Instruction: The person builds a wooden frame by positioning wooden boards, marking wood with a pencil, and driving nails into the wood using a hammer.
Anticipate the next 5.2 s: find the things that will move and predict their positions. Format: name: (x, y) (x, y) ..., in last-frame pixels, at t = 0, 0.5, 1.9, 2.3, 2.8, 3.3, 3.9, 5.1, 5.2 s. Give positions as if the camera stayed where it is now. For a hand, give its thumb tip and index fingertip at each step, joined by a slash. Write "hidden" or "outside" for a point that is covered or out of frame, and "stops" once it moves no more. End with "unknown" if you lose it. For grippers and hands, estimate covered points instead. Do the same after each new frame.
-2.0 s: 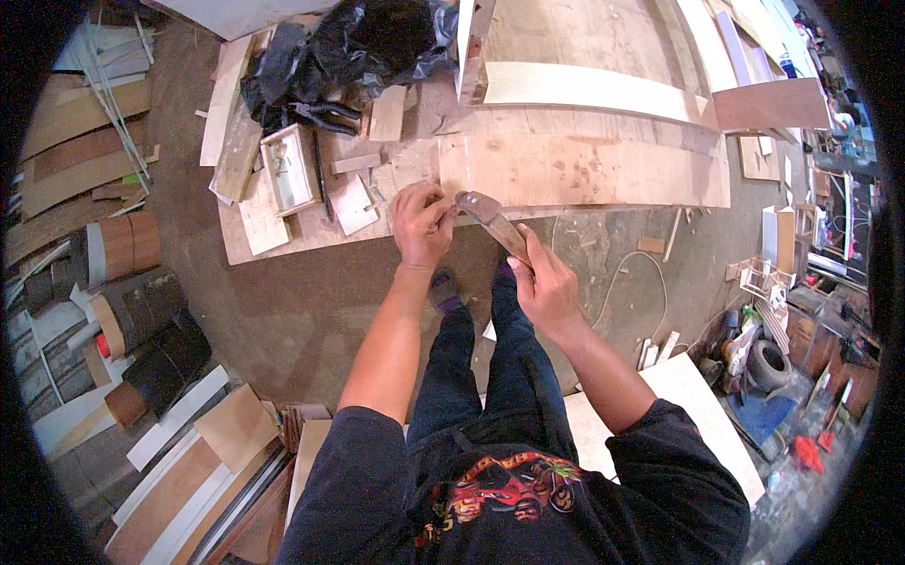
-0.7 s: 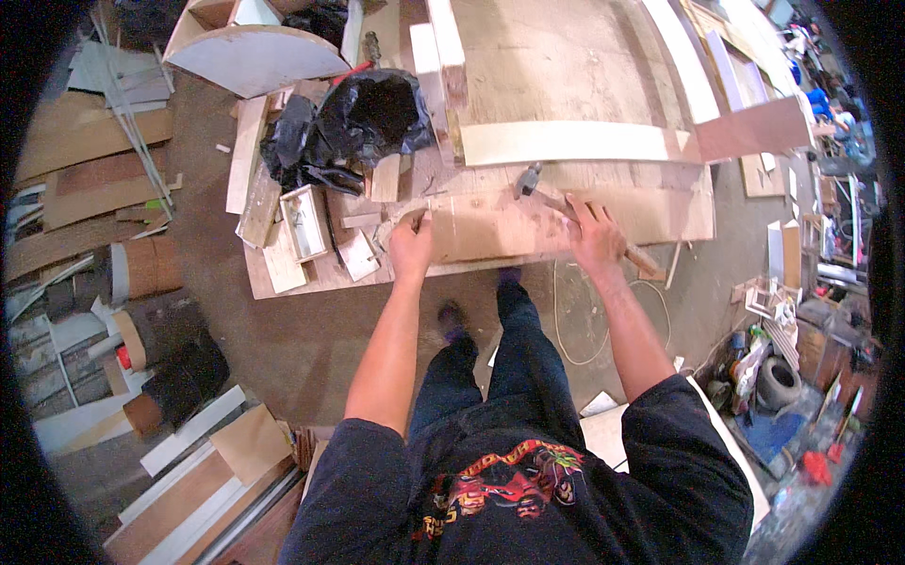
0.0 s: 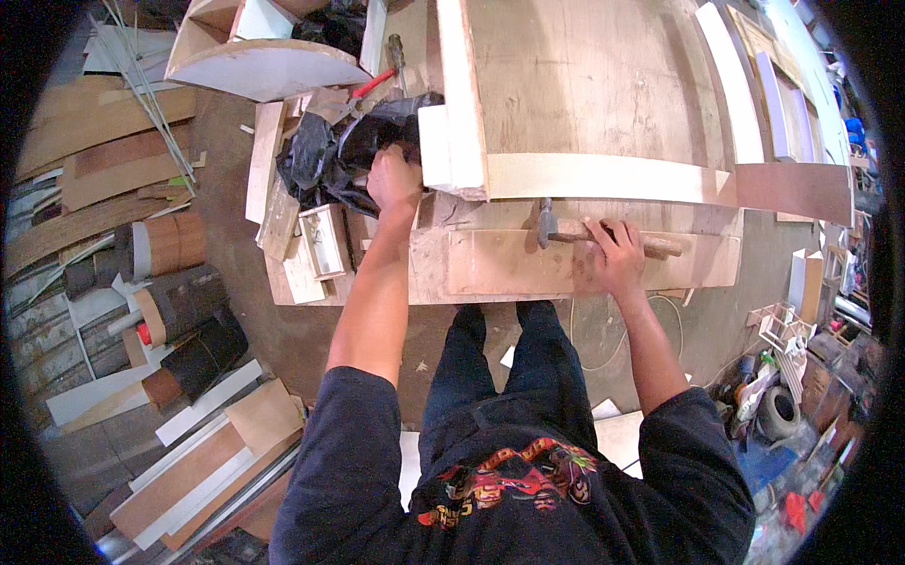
claw hammer with wooden handle: (587, 237) (589, 238) (589, 238) (589, 238) (589, 238) (589, 238) (589, 238) (636, 243) (649, 246)
small metal nail: hidden (423, 202) (459, 231) (459, 231) (464, 232) (469, 231) (467, 227) hidden hidden
left hand: (409, 159)/(403, 157) (429, 207)/(423, 205) (458, 250)/(456, 236) (460, 250)/(457, 237) (459, 248)/(458, 237) (461, 249)/(460, 234) (460, 252)/(467, 230) (633, 276)/(633, 269) (645, 281)/(646, 273)
right hand: (594, 247)/(592, 221) (510, 256)/(515, 242) (480, 237)/(477, 229) (479, 239)/(476, 230) (484, 235)/(485, 228) (487, 232)/(492, 232) (483, 229)/(486, 228) (634, 254)/(642, 239) (646, 260)/(657, 244)

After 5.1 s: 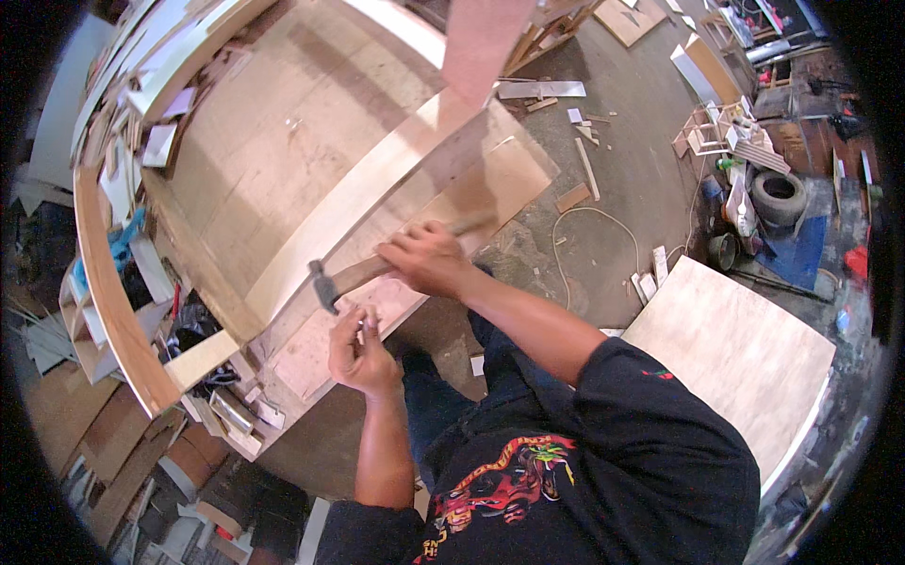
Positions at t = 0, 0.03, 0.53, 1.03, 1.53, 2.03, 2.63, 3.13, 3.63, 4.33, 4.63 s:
claw hammer with wooden handle: (375, 267) (388, 258) (591, 189) (585, 190) (569, 183) (547, 177) (546, 178) (567, 180) (552, 175) (539, 166) (542, 165)
left hand: (372, 311)/(364, 307) (384, 306)/(375, 302) (495, 149)/(489, 147) (497, 151)/(492, 149) (500, 157)/(498, 152) (496, 158)/(497, 153) (497, 159)/(498, 153) (520, 201)/(500, 148) (501, 193)/(487, 160) (492, 151)/(485, 140) (491, 148)/(485, 140)
right hand: (397, 267)/(390, 251) (411, 263)/(404, 243) (593, 206)/(596, 200) (589, 204)/(592, 197) (580, 206)/(582, 180) (558, 197)/(559, 166) (558, 197)/(560, 166) (572, 199)/(577, 169) (559, 193)/(562, 162) (551, 187)/(552, 154) (552, 186)/(554, 154)

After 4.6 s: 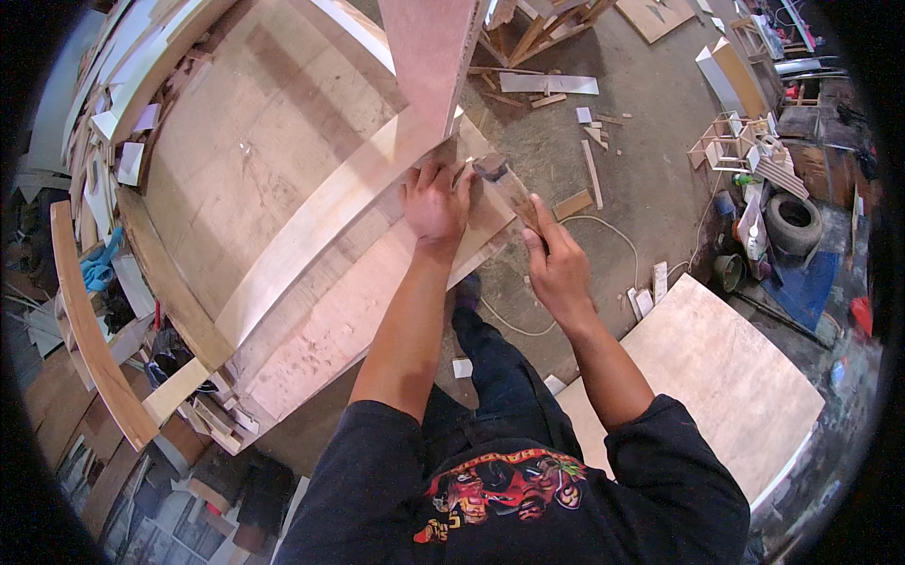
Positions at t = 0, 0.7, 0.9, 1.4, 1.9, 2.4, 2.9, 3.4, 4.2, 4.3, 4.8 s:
claw hammer with wooden handle: (522, 205) (498, 250) (408, 301) (309, 366) (309, 355) (303, 360) (303, 357) (304, 357) (492, 281) (520, 269) (549, 219)
small metal nail: hidden hidden hidden hidden hidden hidden (174, 351) (192, 367) (462, 291) (489, 280) (513, 245)
left hand: (467, 176)/(461, 164) (438, 216)/(428, 192) (362, 298)/(349, 281) (252, 379)/(243, 375) (204, 336)/(203, 331) (207, 339)/(205, 330) (174, 351)/(180, 350) (197, 373)/(189, 368) (457, 290)/(462, 278) (485, 278)/(488, 266) (504, 249)/(509, 236)
right hand: (530, 234)/(538, 194) (505, 268)/(513, 232) (423, 316)/(424, 290) (317, 367)/(308, 350) (317, 359)/(311, 343) (310, 363)/(305, 346) (313, 362)/(306, 345) (313, 366)/(311, 347) (470, 306)/(471, 297) (496, 292)/(495, 287) (526, 249)/(529, 252)

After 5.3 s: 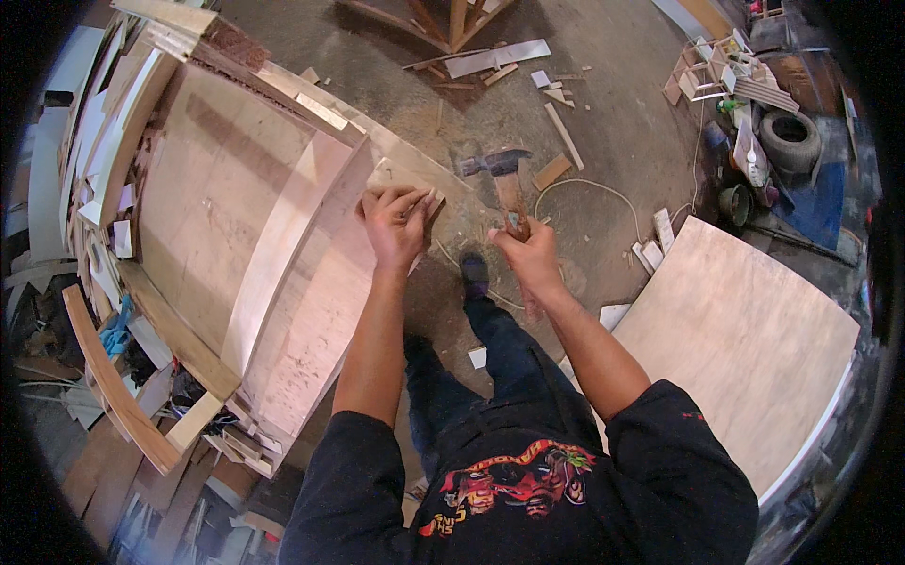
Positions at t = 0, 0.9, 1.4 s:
claw hammer with wooden handle: (512, 205) (501, 219) (486, 228)

